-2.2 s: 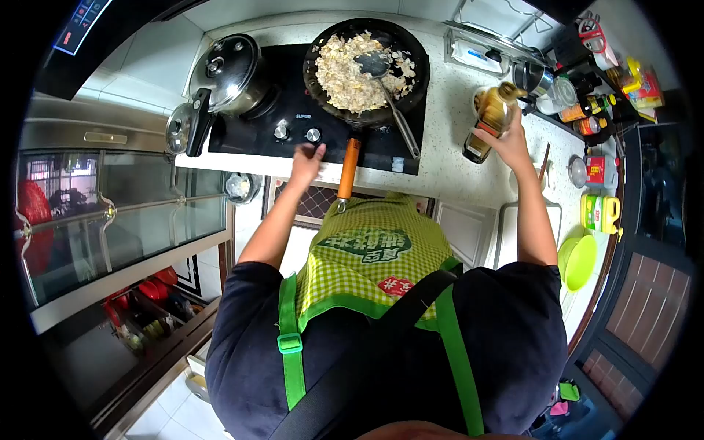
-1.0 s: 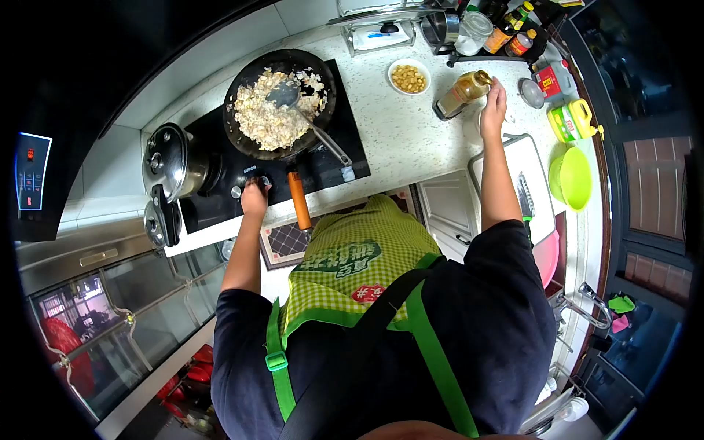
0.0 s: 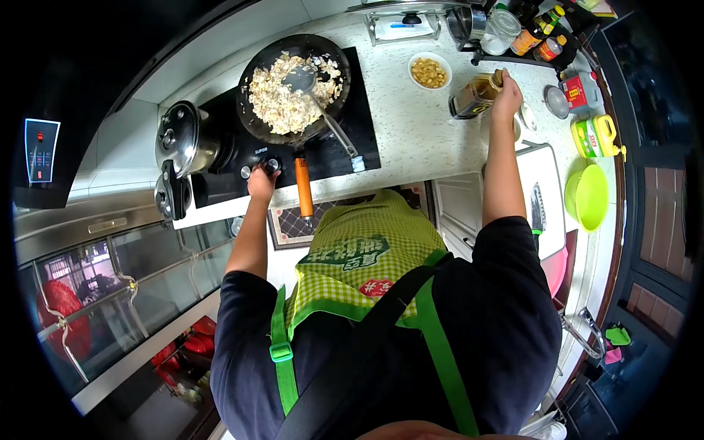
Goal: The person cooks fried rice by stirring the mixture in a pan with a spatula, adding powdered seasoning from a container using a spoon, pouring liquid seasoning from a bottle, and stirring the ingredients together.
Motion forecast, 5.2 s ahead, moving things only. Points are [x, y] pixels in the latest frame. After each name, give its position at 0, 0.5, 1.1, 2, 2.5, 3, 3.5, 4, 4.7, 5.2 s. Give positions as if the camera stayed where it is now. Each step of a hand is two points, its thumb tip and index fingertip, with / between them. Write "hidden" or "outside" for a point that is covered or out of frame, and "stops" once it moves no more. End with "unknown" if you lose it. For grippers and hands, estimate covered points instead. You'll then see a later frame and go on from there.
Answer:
glass bottle of amber liquid seasoning: [475, 96] [476, 96] [480, 76] stops
metal spatula: [320, 108] [320, 108] [320, 108] [323, 75] [316, 91] [319, 109] [331, 70] [326, 101] [340, 90] [332, 89]
left hand: [278, 173]/[267, 163] [287, 204]/[296, 207] [324, 178]/[325, 183] [331, 181]/[328, 191] [329, 182]/[323, 193] [328, 189]/[321, 197] stops
right hand: [505, 72]/[496, 72] [480, 80]/[498, 75] [413, 91]/[426, 82] [346, 68]/[361, 51] [334, 98]/[349, 97] [335, 114]/[351, 108] [368, 80]/[374, 82] [346, 110]/[360, 105] [384, 91]/[394, 91] [368, 96]/[374, 96]

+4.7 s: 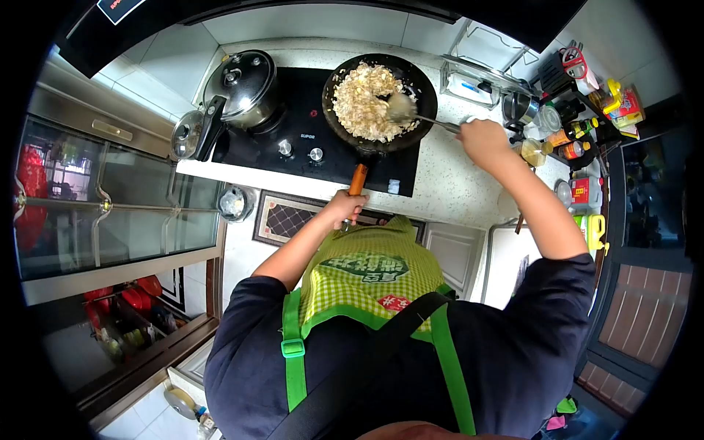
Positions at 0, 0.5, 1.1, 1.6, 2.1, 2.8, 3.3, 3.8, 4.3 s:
metal spatula: [425, 118] [416, 114] [427, 137] [428, 131] [417, 139] [419, 109] [416, 104] [411, 128] [413, 93]
right hand: [463, 136]/[468, 139] [447, 134]/[449, 136] [461, 141]/[471, 141] [461, 148]/[463, 151] [445, 142]/[449, 141] [457, 129]/[459, 131] [445, 122]/[446, 123] [450, 132]/[452, 131] [446, 107]/[448, 110]

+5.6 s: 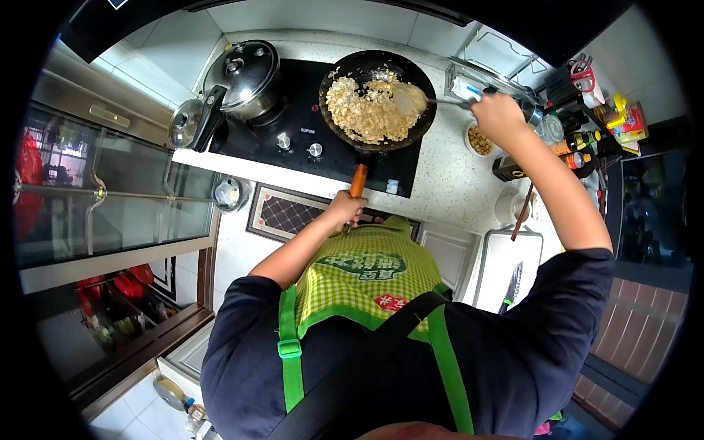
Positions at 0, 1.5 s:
metal spatula: [437, 101] [420, 134]
right hand: [483, 119]/[482, 111] [453, 132]/[459, 129]

